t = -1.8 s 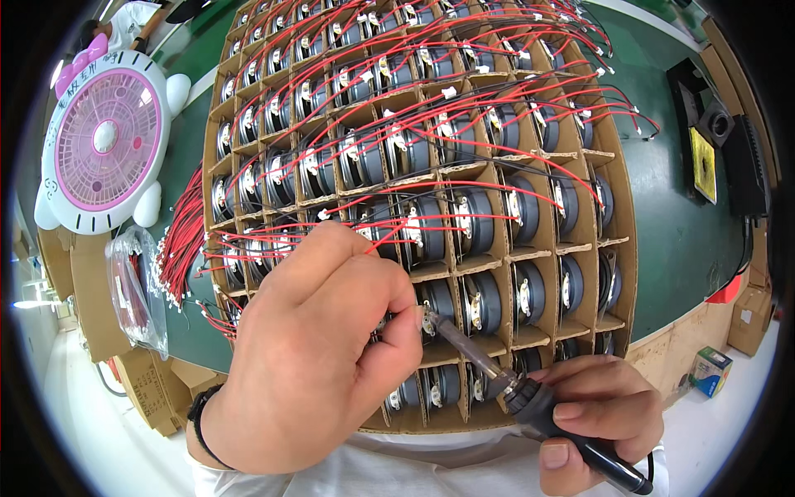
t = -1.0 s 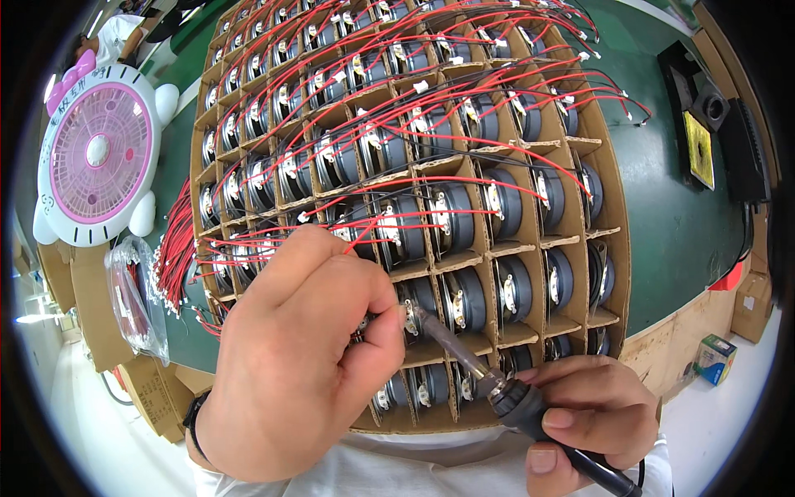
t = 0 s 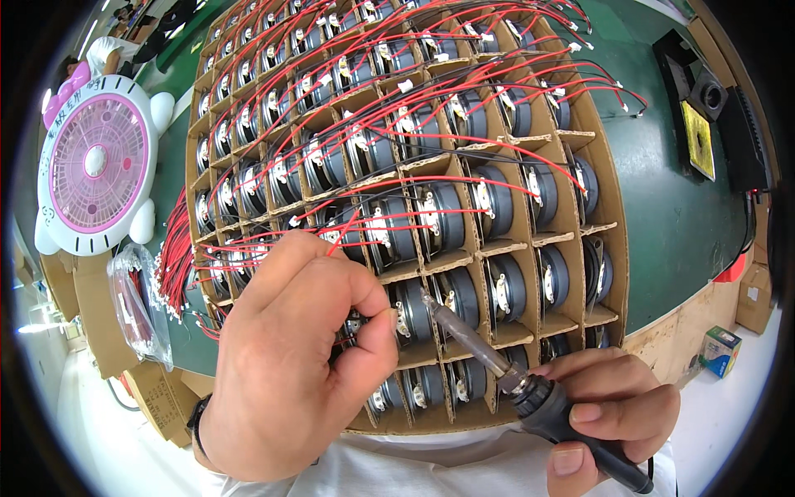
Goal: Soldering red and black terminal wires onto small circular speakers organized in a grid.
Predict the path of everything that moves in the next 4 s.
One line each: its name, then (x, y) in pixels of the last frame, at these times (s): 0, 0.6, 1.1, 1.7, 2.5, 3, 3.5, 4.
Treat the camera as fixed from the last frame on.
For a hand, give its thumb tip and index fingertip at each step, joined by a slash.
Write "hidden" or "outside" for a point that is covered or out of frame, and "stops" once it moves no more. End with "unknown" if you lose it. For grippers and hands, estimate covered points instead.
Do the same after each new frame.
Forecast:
soldering iron: (537, 400) (511, 405) (520, 408) (584, 389) (588, 392) (588, 395) (534, 427) (526, 423)
red and black terminal wire: (333, 250) (335, 249) (337, 249) (351, 266) (346, 269) (292, 319) (286, 287) (291, 285)
left hand: (371, 324)/(366, 316) (372, 325)/(366, 313) (372, 325)/(367, 315) (374, 335)/(375, 317) (377, 332)/(374, 313) (289, 283)/(270, 255) (369, 354)/(378, 346) (373, 351)/(375, 345)
right hand: (537, 469)/(588, 411) (515, 465)/(549, 419) (523, 466)/(564, 420) (588, 461)/(637, 405) (600, 466)/(640, 406) (598, 463)/(642, 409) (537, 482)/(587, 439) (524, 479)/(571, 438)

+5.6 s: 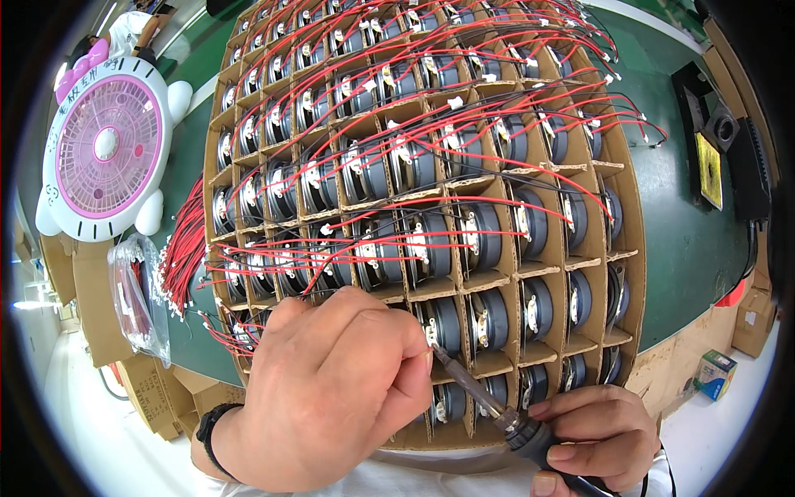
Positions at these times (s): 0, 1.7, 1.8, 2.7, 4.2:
soldering iron: (528, 436) (711, 270) (716, 264) (716, 286) (578, 420)
red and black terminal wire: (307, 293) (332, 310) (332, 310) (332, 310) hidden
red and black terminal wire: hidden hidden hidden (192, 255) (418, 301)
left hand: (407, 358)/(410, 354) (169, 286)/(169, 280) (177, 285)/(175, 279) (180, 271)/(176, 265) (422, 353)/(433, 339)
right hand: (530, 483)/(564, 455) (752, 320)/(732, 262) (753, 310)/(736, 253) (758, 332)/(735, 298) (588, 453)/(614, 419)

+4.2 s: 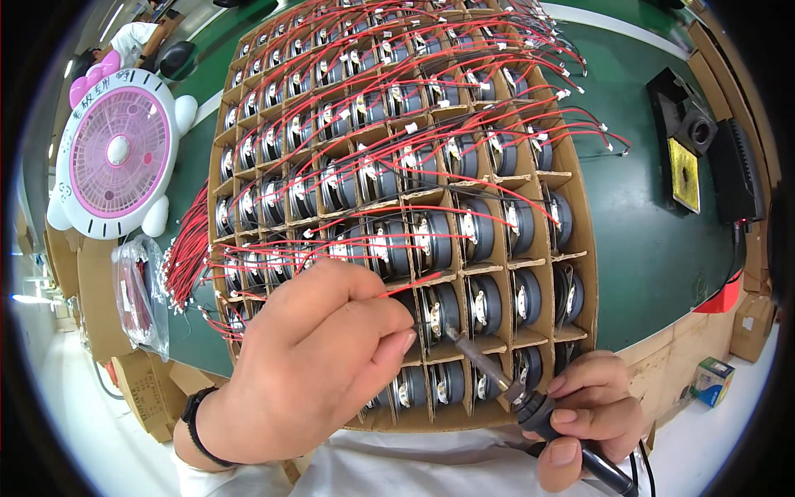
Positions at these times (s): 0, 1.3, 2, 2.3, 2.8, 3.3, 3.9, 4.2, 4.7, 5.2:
soldering iron: (534, 411) (521, 413) (520, 402) (515, 401) (514, 406) (514, 405) (514, 405) (516, 402) (518, 403) (535, 402)
red and black terminal wire: (383, 294) (402, 295) (392, 284) (392, 282) (398, 280) stops
left hand: (387, 341)/(394, 327) (406, 349)/(402, 335) (407, 330)/(404, 325) (406, 331)/(404, 326) (399, 331)/(403, 324) stops
right hand: (545, 444)/(572, 414) (523, 448)/(556, 428) (520, 440)/(546, 413) (518, 433)/(544, 413) (510, 434)/(531, 425) (516, 433)/(528, 419) (519, 433)/(532, 420) (518, 433)/(533, 419) (520, 437)/(542, 418) (531, 443)/(567, 413)

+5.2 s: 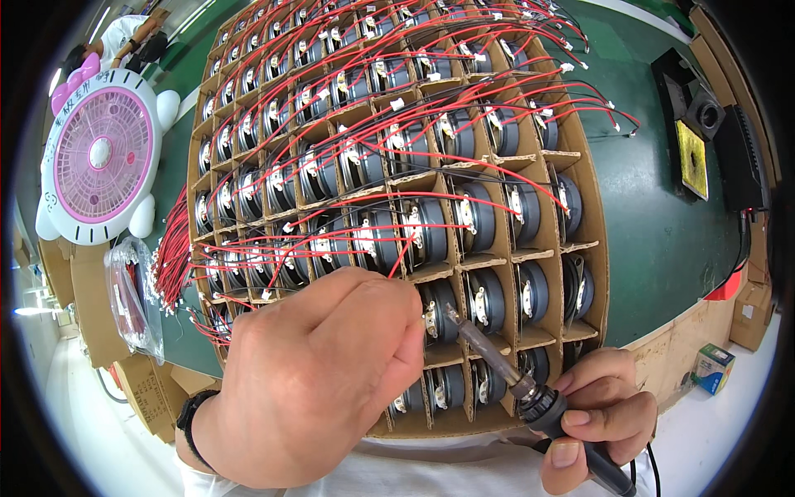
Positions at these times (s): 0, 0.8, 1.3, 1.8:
soldering iron: (542, 408) (549, 411) (547, 422) (530, 421)
red and black terminal wire: (391, 275) (360, 345) (389, 340) (397, 346)
left hand: (391, 332)/(395, 325) (350, 363)/(265, 272) (378, 360)/(403, 347) (381, 350)/(386, 345)
right hand: (537, 451)/(576, 418) (550, 449)/(592, 416) (545, 458)/(582, 436) (529, 462)/(565, 439)

